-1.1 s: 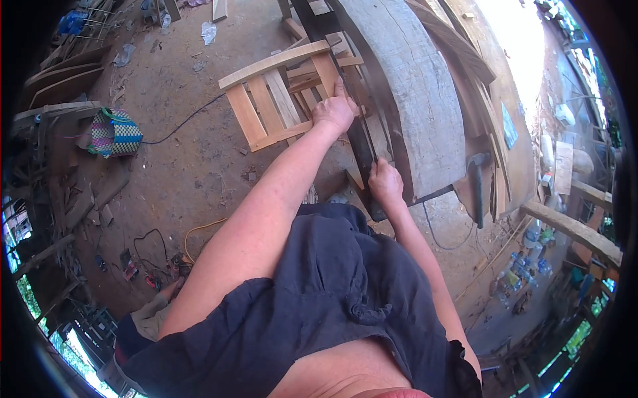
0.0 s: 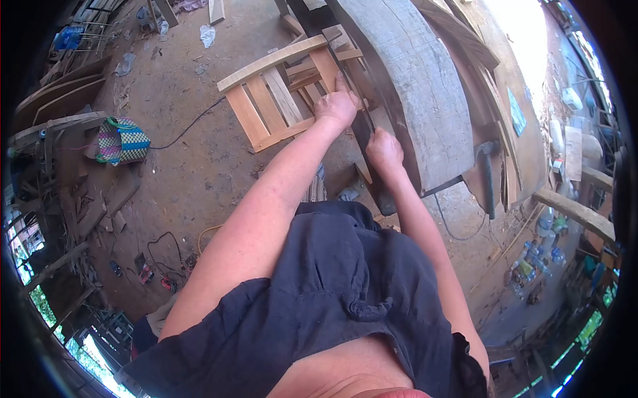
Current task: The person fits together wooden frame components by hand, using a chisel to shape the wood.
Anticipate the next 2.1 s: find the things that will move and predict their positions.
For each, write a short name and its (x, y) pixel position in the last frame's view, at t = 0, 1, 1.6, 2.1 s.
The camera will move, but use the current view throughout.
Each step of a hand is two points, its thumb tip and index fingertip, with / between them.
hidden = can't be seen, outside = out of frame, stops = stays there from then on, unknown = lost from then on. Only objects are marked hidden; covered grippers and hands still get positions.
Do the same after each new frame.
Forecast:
hand saw with long dark blade: (355, 94) (347, 76) (354, 93) (363, 110)
right hand: (374, 136)/(376, 138) (366, 119)/(371, 122) (375, 135)/(376, 138) (380, 152)/(382, 154)

